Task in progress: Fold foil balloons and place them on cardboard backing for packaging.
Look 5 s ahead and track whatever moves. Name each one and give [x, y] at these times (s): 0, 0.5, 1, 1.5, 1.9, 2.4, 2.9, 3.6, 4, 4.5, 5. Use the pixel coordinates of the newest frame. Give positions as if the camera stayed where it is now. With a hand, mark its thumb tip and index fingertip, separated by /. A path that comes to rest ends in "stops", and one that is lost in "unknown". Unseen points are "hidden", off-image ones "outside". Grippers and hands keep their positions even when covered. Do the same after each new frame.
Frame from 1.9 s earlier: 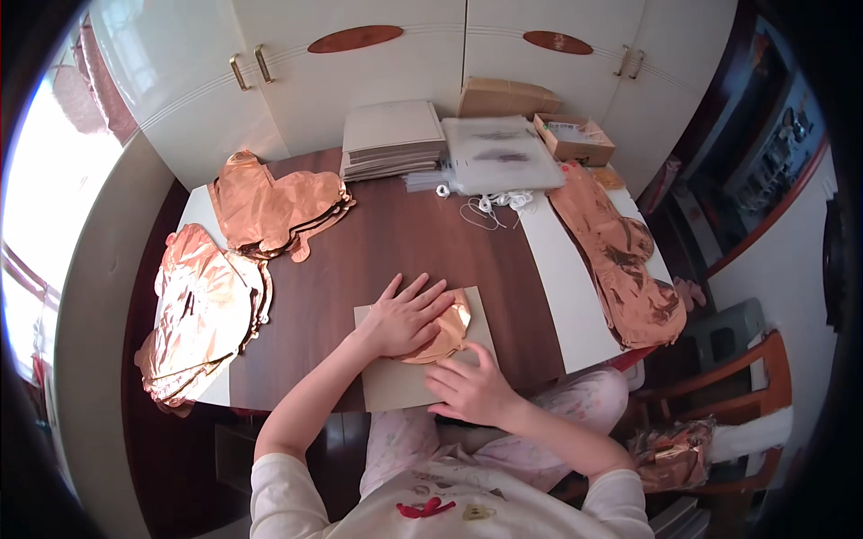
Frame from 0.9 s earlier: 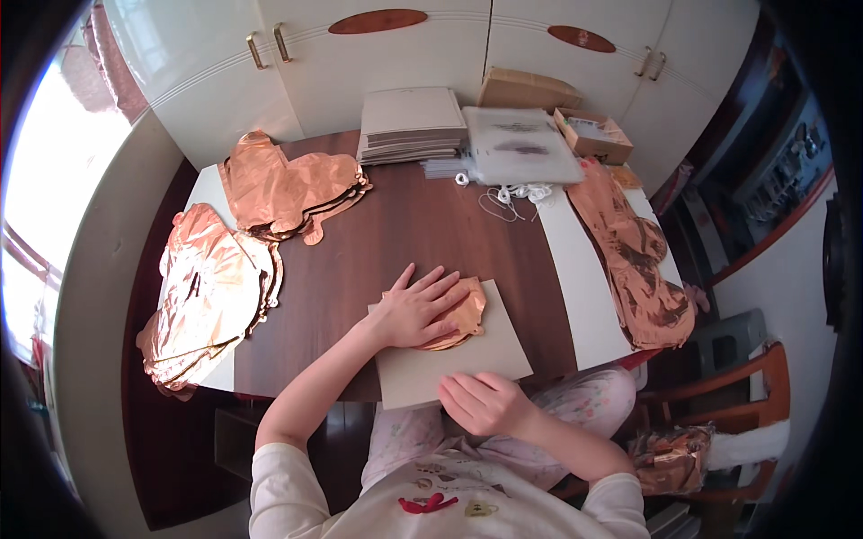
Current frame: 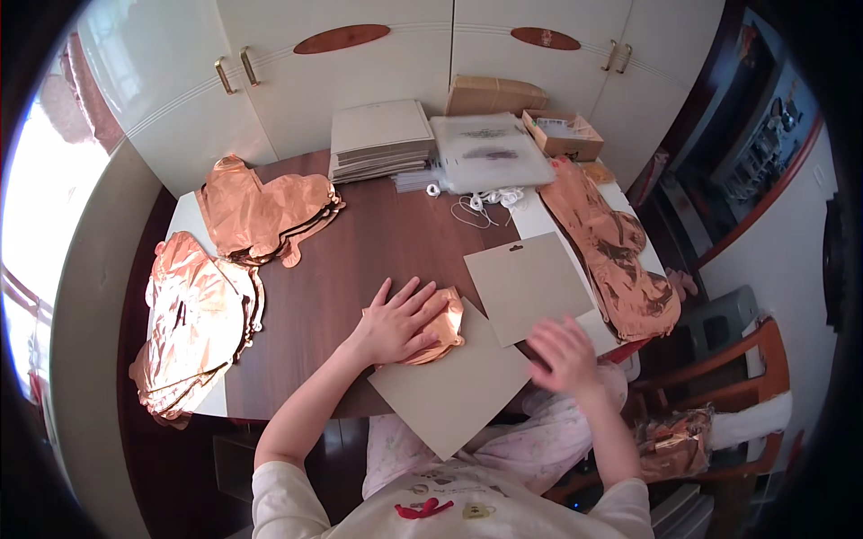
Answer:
folded rose-gold foil balloon: [421, 331] [421, 340] [427, 340] [424, 339] [421, 339] [423, 339] [423, 339] [408, 377] [387, 367] [358, 383] [350, 369]
cardboard backing card: [452, 379] [491, 417] [529, 272] [529, 272] [529, 272] [529, 272] [529, 272] [529, 272] [510, 284] [503, 288] [453, 291]
left hand: [435, 334]/[441, 293] [436, 338]/[441, 296] [443, 340]/[449, 299] [459, 338]/[453, 298] [462, 348]/[458, 303] [460, 358]/[457, 306] [438, 356]/[404, 296] [400, 405]/[421, 377] [358, 400]/[367, 388] [322, 395]/[347, 381] [313, 384]/[333, 372]
right hand: [530, 363]/[533, 339] [547, 422]/[542, 425] [515, 363]/[508, 338] [473, 384]/[461, 358] [469, 383]/[460, 360] [473, 317]/[465, 298] [453, 315]/[445, 290] [471, 343]/[468, 312] [453, 360]/[459, 326] [520, 290]/[534, 249] [492, 275]/[492, 254]

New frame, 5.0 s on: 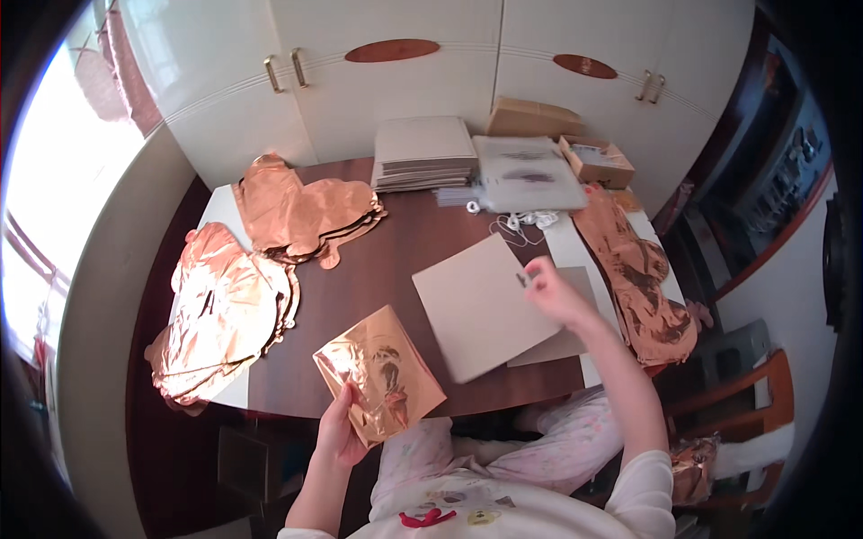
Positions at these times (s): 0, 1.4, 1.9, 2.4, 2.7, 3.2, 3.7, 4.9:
folded rose-gold foil balloon: [380, 373] [424, 367] [427, 368] [423, 368] [430, 372] [415, 410] [411, 416] [403, 419]
cardboard backing card: [485, 306] [433, 361] [434, 362] [431, 363] [438, 364] [422, 404] [419, 405] [414, 412]
clear plastic packaging bag: hidden hidden hidden hidden hidden hidden [526, 173] [452, 301]
left hand: [342, 385]/[363, 375] [397, 383]/[387, 344] [437, 411]/[425, 345] [403, 430]/[391, 353] [398, 446]/[377, 424] [403, 439]/[409, 425] [405, 445]/[407, 440] [392, 446]/[395, 438]
right hand: [524, 293]/[525, 273] [470, 396]/[441, 322] [475, 399]/[441, 320] [484, 396]/[437, 320] [487, 394]/[439, 321] [472, 250]/[468, 221] [533, 174]/[533, 171] [452, 342]/[451, 331]

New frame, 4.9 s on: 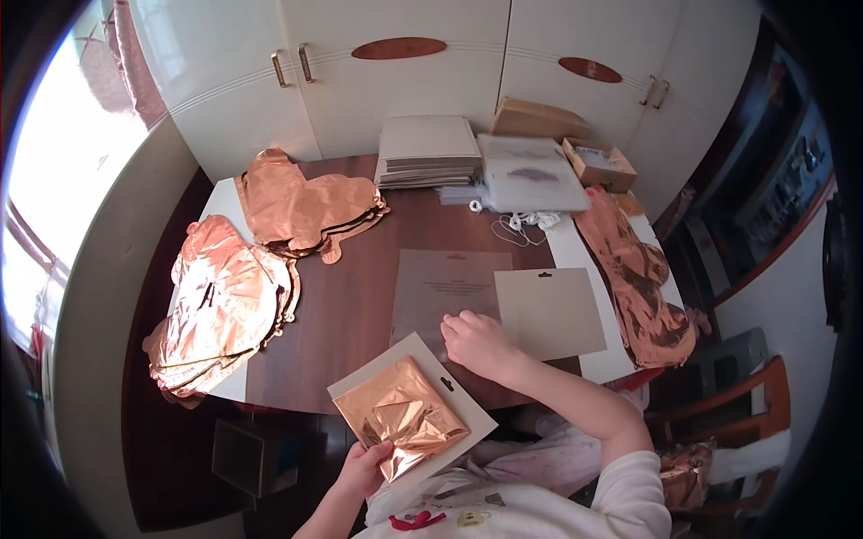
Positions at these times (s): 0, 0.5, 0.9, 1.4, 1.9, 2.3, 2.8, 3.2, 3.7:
folded rose-gold foil balloon: [401, 416] [412, 429] [410, 433] [331, 409] [351, 410] [367, 417] [418, 435] [402, 418] [409, 414]
cardboard backing card: [411, 410] [423, 424] [421, 426] [347, 400] [366, 401] [381, 410] [429, 429] [413, 412] [416, 406]
clear plastic packaging bag: [452, 299] [451, 305] [454, 307] [412, 303] [468, 312] stops
left hand: [389, 443]/[392, 435] [393, 456]/[400, 449] [390, 459]/[398, 450] [321, 444]/[326, 430] [339, 442]/[345, 429] [353, 446]/[357, 440] [400, 463]/[407, 451] [387, 447]/[392, 439] [396, 443]/[404, 438]
right hand: [451, 340]/[450, 329] [451, 350]/[449, 335] [451, 352]/[455, 341] [464, 331]/[465, 326] [475, 352]/[466, 353] [461, 373]/[457, 356] [460, 354]/[464, 347] [460, 355]/[461, 337] [462, 349]/[466, 348]

